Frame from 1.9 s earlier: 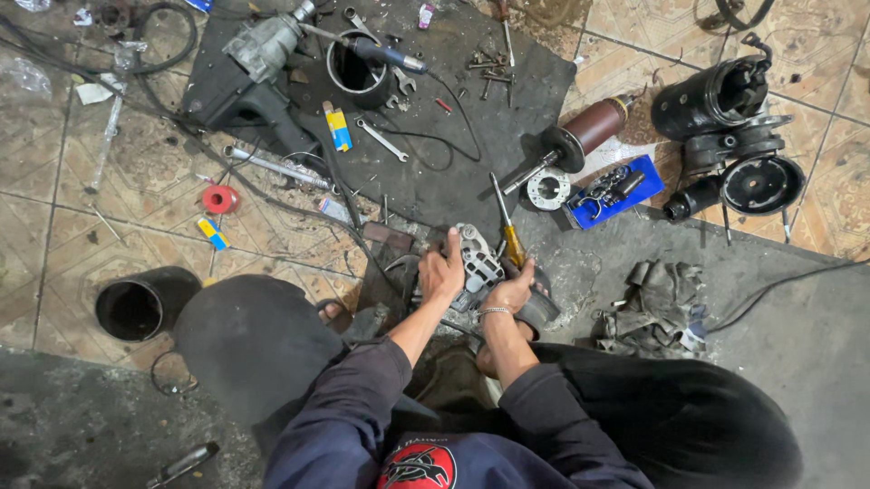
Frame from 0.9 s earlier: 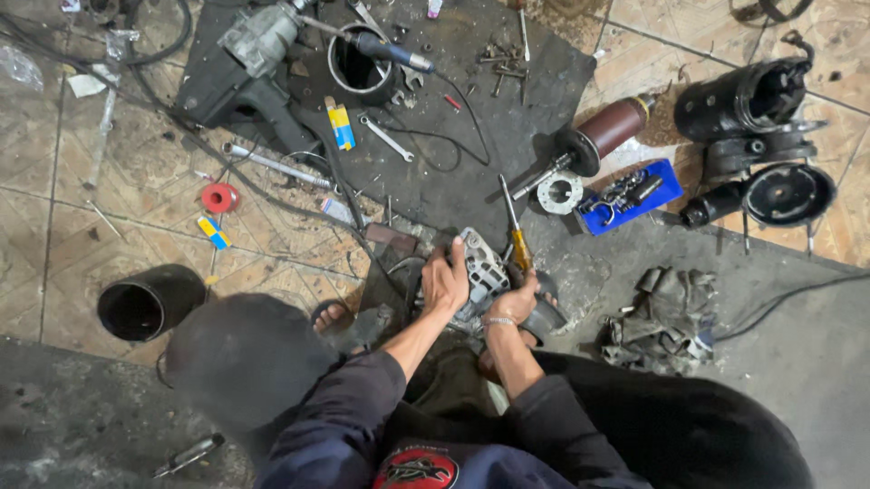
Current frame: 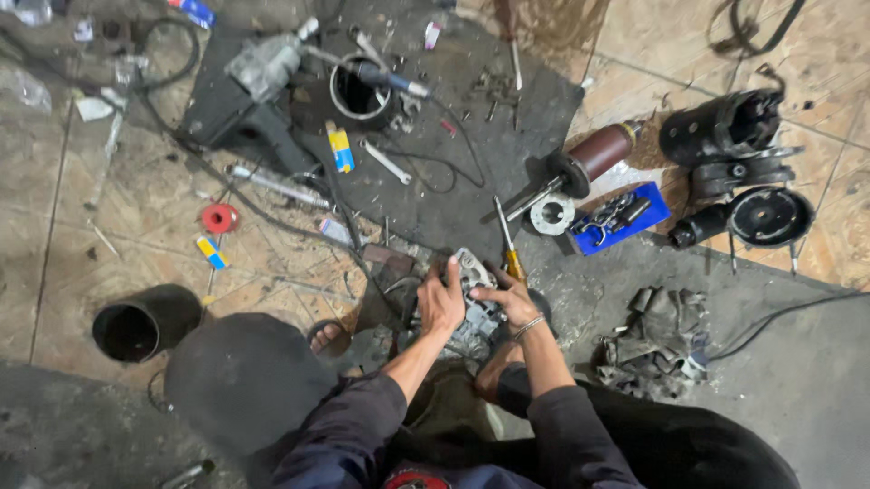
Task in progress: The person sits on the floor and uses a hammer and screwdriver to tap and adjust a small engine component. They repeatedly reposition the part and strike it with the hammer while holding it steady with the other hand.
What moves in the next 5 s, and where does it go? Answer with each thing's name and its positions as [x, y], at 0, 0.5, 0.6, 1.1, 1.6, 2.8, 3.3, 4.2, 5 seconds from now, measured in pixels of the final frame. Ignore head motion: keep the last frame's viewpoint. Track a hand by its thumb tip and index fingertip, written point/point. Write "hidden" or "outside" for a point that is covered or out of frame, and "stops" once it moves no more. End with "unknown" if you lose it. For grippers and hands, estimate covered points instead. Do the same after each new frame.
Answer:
claw hammer: hidden hidden [534, 279] [558, 276] [503, 223] [539, 299] [556, 318] [524, 303] [508, 290]
left hand: [453, 260]/[440, 262] [413, 255]/[393, 258] [412, 285]/[392, 279] [424, 291]/[407, 282] [495, 266]/[484, 232] [466, 269]/[418, 241] [457, 272]/[413, 244] [450, 273]/[419, 242] [454, 264]/[414, 240]
right hand: [475, 295]/[481, 264] [530, 250]/[519, 253] [553, 247]/[533, 252] [567, 244]/[561, 248] [510, 238]/[488, 242] [527, 308]/[542, 302] [536, 317]/[537, 304] [507, 310]/[520, 308] [499, 302]/[515, 302]

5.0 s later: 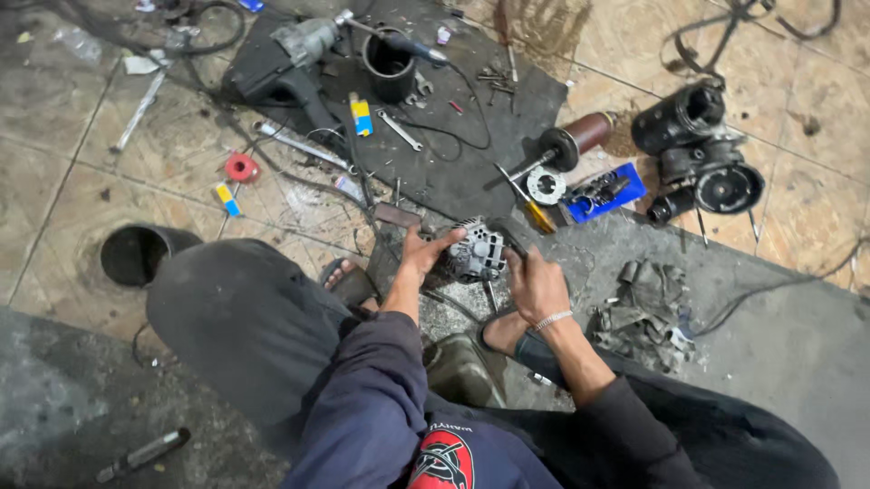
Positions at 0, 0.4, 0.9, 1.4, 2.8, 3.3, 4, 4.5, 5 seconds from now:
claw hammer: [517, 247] [518, 248] [546, 285] [504, 270] [531, 269] [529, 242] [525, 251] [515, 249] [549, 220]
left hand: [465, 230]/[425, 218] [464, 223]/[423, 210] [463, 225]/[458, 228] [466, 223]/[458, 225] [463, 230]/[433, 215] [465, 226]/[434, 209] [463, 227]/[430, 213] [465, 225]/[431, 211] [464, 213]/[457, 214]
right hand: [508, 256]/[523, 261] [510, 256]/[527, 263] [517, 267]/[516, 253] [503, 277]/[518, 277] [524, 244]/[530, 249] [515, 238]/[526, 244] [513, 237]/[521, 246] [508, 244]/[520, 251] [538, 216]/[538, 236]

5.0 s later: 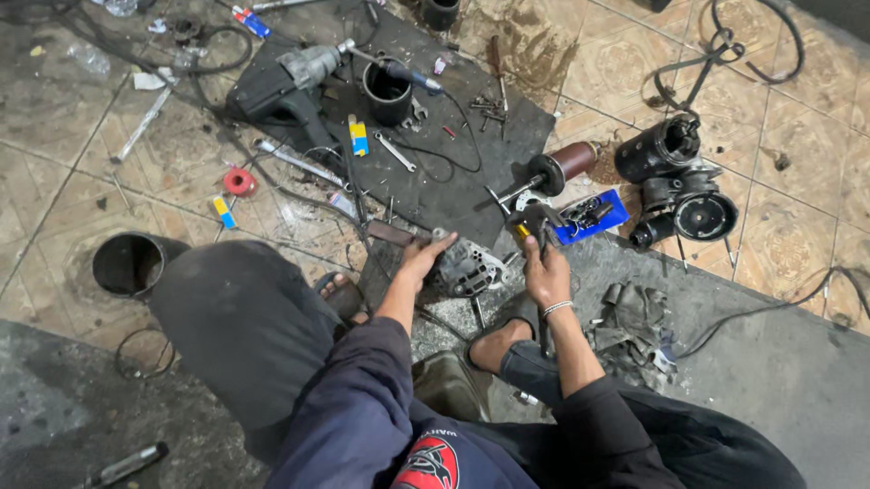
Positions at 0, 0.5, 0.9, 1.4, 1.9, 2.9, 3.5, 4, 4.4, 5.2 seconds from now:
claw hammer: [540, 244] [532, 242] [531, 255] [515, 245] [519, 274] [521, 267] [471, 278] [455, 276] [455, 270] [553, 298]
left hand: [457, 235]/[451, 236] [457, 232]/[446, 242] [462, 270]/[431, 242] [464, 271]/[432, 243] [460, 282]/[441, 245] [459, 277]/[439, 244] [435, 239]/[418, 251] [430, 233]/[422, 248] [423, 236]/[425, 256] [472, 242]/[437, 232]
right hand: [529, 240]/[529, 260] [516, 241]/[520, 246] [520, 256]/[530, 269] [492, 249]/[508, 238] [509, 267]/[519, 273] [511, 265]/[524, 279] [466, 289]/[481, 292] [451, 280]/[465, 286] [451, 282]/[466, 286] [553, 261]/[542, 281]

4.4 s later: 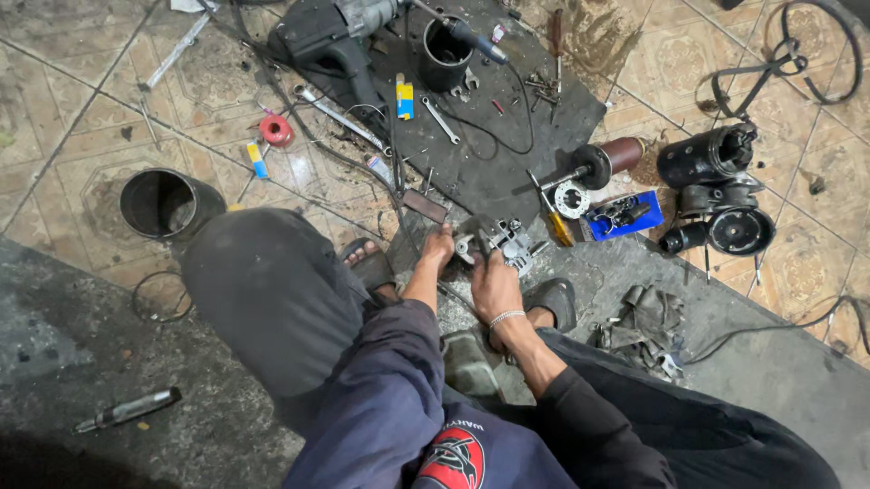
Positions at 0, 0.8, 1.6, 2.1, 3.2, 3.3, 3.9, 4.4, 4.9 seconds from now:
claw hammer: [485, 250] [576, 290] [574, 306] stops
left hand: [451, 210]/[448, 230] [503, 224]/[464, 207] [497, 238]/[459, 214] [496, 232]/[477, 229] [495, 241]/[481, 230] [493, 242]/[475, 229] [484, 204]/[477, 207] [485, 235]/[458, 218] [494, 270]/[492, 223]
right hand: [477, 261]/[490, 267] [576, 253]/[562, 271] [546, 231]/[549, 233] [502, 245]/[514, 245] [496, 260]/[494, 261] [490, 268]/[491, 263] [472, 267]/[520, 237] [458, 270]/[521, 241] [474, 287]/[509, 265]

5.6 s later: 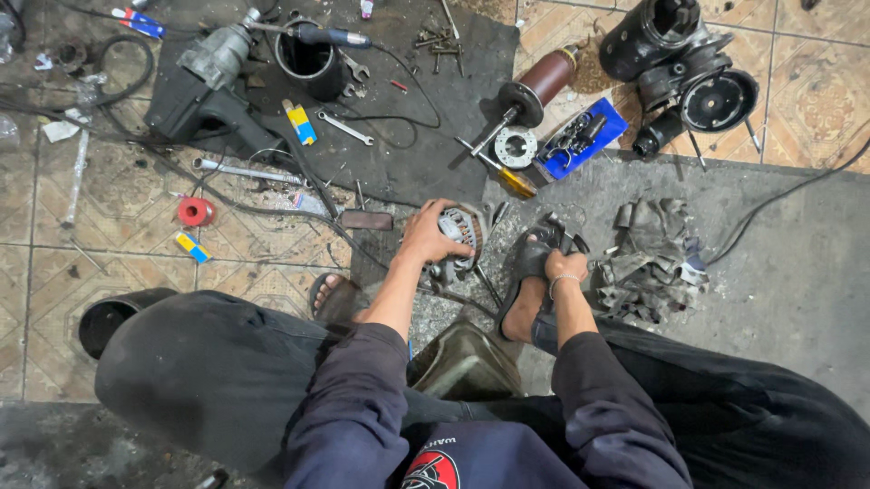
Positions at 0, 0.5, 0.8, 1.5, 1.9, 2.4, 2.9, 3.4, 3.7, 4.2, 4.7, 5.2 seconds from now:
silver alternator: [455, 239] [448, 225] [434, 230] [420, 230] [423, 232] [402, 239] [410, 239] [412, 235] [429, 211] [432, 209] [431, 199] [432, 184]
claw hammer: [563, 255] [511, 222] [484, 230] [469, 227] [470, 222] [466, 221] [464, 214] [461, 223] [472, 215] [470, 221] [468, 216] [501, 207]
left hand: [467, 254]/[453, 207] [467, 248]/[415, 195] [432, 254]/[408, 203] [456, 255]/[377, 216] [443, 263]/[378, 210] [410, 274]/[362, 210] [420, 276]/[371, 213] [421, 271]/[376, 204] [447, 229]/[389, 173] [438, 189]/[397, 168] [452, 234]/[394, 178] [440, 198]/[397, 150]
right hand: [554, 246]/[567, 255] [496, 207]/[501, 214] [470, 211]/[469, 215] [452, 221]/[458, 223] [456, 227]/[458, 220] [465, 224]/[459, 215] [474, 219]/[470, 222] [466, 218]/[464, 216] [471, 213]/[470, 211] [451, 229]/[466, 218] [452, 210]/[464, 209] [496, 204]/[490, 201]

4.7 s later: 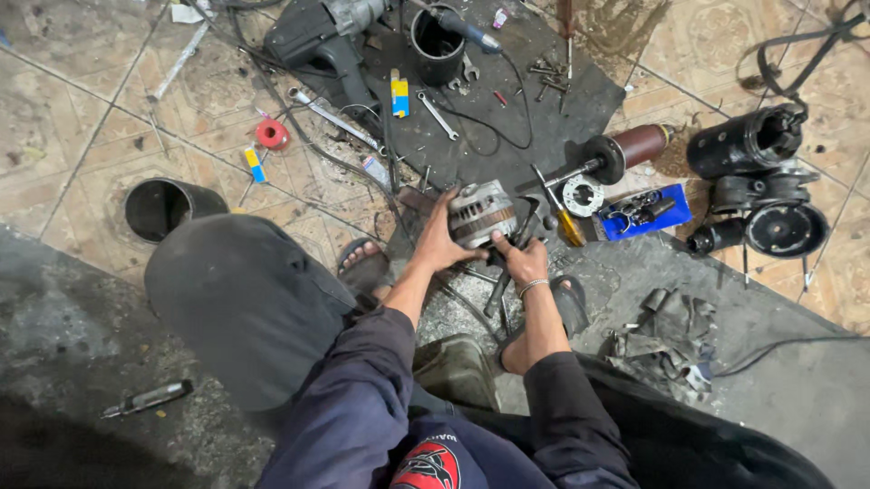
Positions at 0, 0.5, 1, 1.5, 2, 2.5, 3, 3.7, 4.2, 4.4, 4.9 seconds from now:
silver alternator: [481, 217] [488, 204] [470, 204] [470, 204] [469, 203] [476, 203] [483, 206] [476, 185] [488, 200] [484, 202] [482, 205]
claw hammer: [517, 247] [547, 253] [551, 262] [541, 253] [543, 250] [550, 249] [598, 245] [575, 241] [621, 201] [624, 190] [637, 184]
left hand: [489, 257]/[458, 185] [491, 219]/[468, 161] [461, 211]/[446, 160] [461, 213]/[446, 163] [459, 212]/[447, 165] [475, 220]/[468, 165] [487, 218]/[464, 175] [495, 217]/[449, 160] [454, 217]/[494, 167] [447, 222]/[488, 168] [446, 231]/[490, 163]
right hand: [495, 234]/[505, 238] [537, 245]/[532, 241] [552, 240]/[547, 237] [534, 243]/[541, 240] [539, 239]/[540, 233] [545, 237]/[546, 230] [597, 229]/[596, 225] [568, 223]/[564, 228] [615, 174]/[616, 168] [595, 162]/[599, 164] [636, 161]/[622, 175]

